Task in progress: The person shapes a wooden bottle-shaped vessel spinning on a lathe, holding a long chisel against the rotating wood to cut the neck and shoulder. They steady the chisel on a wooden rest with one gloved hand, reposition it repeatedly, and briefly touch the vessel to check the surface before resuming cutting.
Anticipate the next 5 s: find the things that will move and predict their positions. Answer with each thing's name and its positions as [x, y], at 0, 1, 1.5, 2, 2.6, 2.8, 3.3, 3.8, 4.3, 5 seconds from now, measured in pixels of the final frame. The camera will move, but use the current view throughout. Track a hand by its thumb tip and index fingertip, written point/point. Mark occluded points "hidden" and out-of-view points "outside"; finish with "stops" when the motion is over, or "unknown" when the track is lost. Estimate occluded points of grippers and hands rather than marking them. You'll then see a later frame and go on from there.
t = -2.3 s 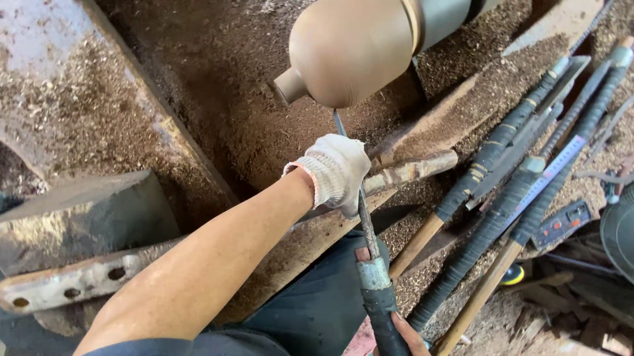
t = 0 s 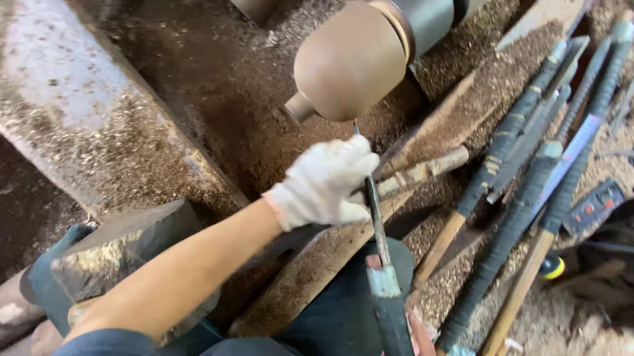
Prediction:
long chisel with black wrap and pale metal collar: hidden [402, 303] [416, 296] [416, 272] [423, 268] [421, 269] [409, 270] stops
left hand: [359, 202]/[354, 169] [290, 127]/[267, 100] [359, 194]/[381, 164] [339, 166]/[333, 153] [341, 177]/[331, 160] stops

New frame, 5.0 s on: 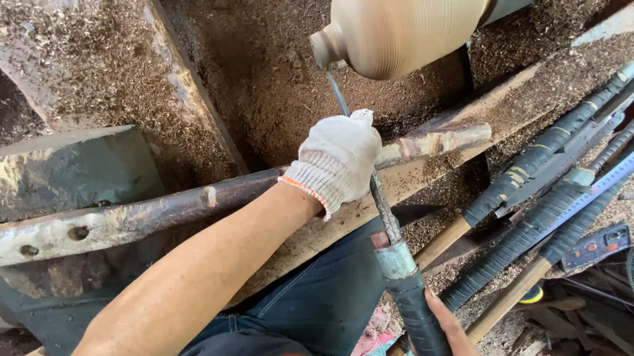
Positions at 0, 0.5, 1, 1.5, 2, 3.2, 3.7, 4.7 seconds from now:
long chisel with black wrap and pale metal collar: [406, 293] [401, 293] [403, 292] [409, 291] [409, 290] [454, 351] [607, 243] [540, 183]
long chisel with black wrap and yellowish bands: [543, 151] [543, 151] [543, 151] [543, 151] [543, 151] [543, 151] [543, 151] [581, 136]
long wooden tool rest bar with holes: [245, 188] [245, 188] [245, 188] [245, 188] [245, 188] [245, 188] [245, 188] [242, 166]
left hand: [361, 169]/[358, 148] [360, 174]/[355, 150] [363, 170]/[359, 139] [363, 170]/[358, 147] [362, 170]/[358, 144] [320, 68]/[296, 17] [283, 63]/[257, 6] [276, 184]/[267, 122]
right hand: [433, 311]/[421, 295] [427, 294]/[403, 303] [430, 297]/[406, 309] [431, 288]/[411, 310] [436, 295]/[415, 304] outside/[458, 347] [566, 244]/[622, 208] [495, 178]/[518, 165]

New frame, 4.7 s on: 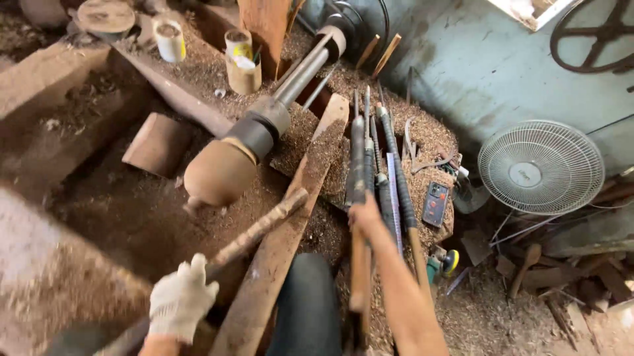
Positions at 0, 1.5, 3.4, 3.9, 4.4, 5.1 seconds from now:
long chisel with black wrap and yellowish bands: [358, 163] [330, 322] [257, 278] [258, 276] [339, 317] [334, 311]
long wooden tool rest bar with holes: [193, 282] [159, 329] stops
left hand: [222, 284]/[199, 253] [246, 266]/[246, 242] [245, 262]/[239, 254] stops
right hand: [356, 206]/[361, 192] [375, 335]/[370, 315] unknown

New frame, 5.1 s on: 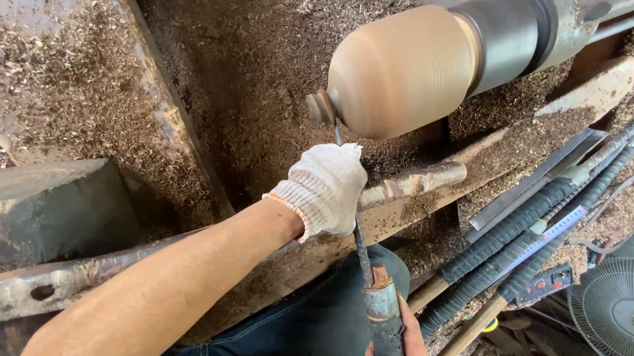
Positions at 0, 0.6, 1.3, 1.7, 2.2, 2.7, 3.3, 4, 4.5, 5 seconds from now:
long chisel with black wrap and yellowish bands: [386, 328] [385, 326] [386, 324] [392, 318] [425, 332] [420, 319] [413, 320] [420, 318] [410, 320] [414, 318]
long wooden tool rest bar with holes: [193, 236] [193, 236] [193, 236] [193, 236] [233, 230] stops
left hand: [340, 214]/[339, 191] [336, 214]/[334, 195] [342, 209]/[341, 187] [345, 211]/[341, 183] [372, 174]/[362, 170] [353, 199]/[346, 180] [356, 197]/[348, 172] [357, 196]/[349, 179] [359, 202]/[348, 174] [354, 197]/[345, 172]

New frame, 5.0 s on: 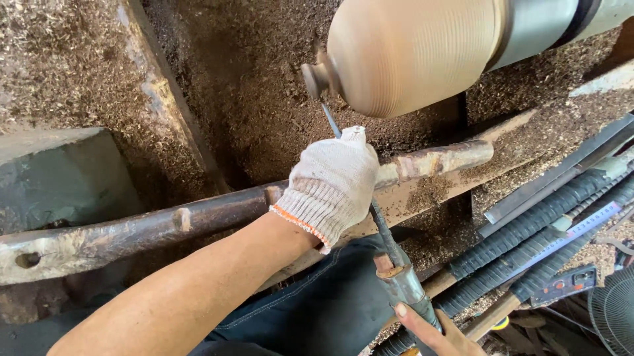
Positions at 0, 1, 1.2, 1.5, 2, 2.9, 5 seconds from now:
long chisel with black wrap and yellowish bands: [415, 311] [408, 315] [408, 312] [415, 309] [416, 308] [445, 317] [433, 293]
left hand: [359, 180]/[350, 152] [365, 171]/[355, 150] [363, 173]/[355, 150] [362, 187]/[352, 152] [363, 191]/[352, 160] [361, 169]/[363, 149] [363, 172]/[354, 152]
right hand: [417, 347]/[403, 313] [408, 344]/[403, 314] [409, 338]/[403, 308] [418, 343]/[408, 312] [417, 346]/[407, 307] [458, 315]/[435, 307] unknown

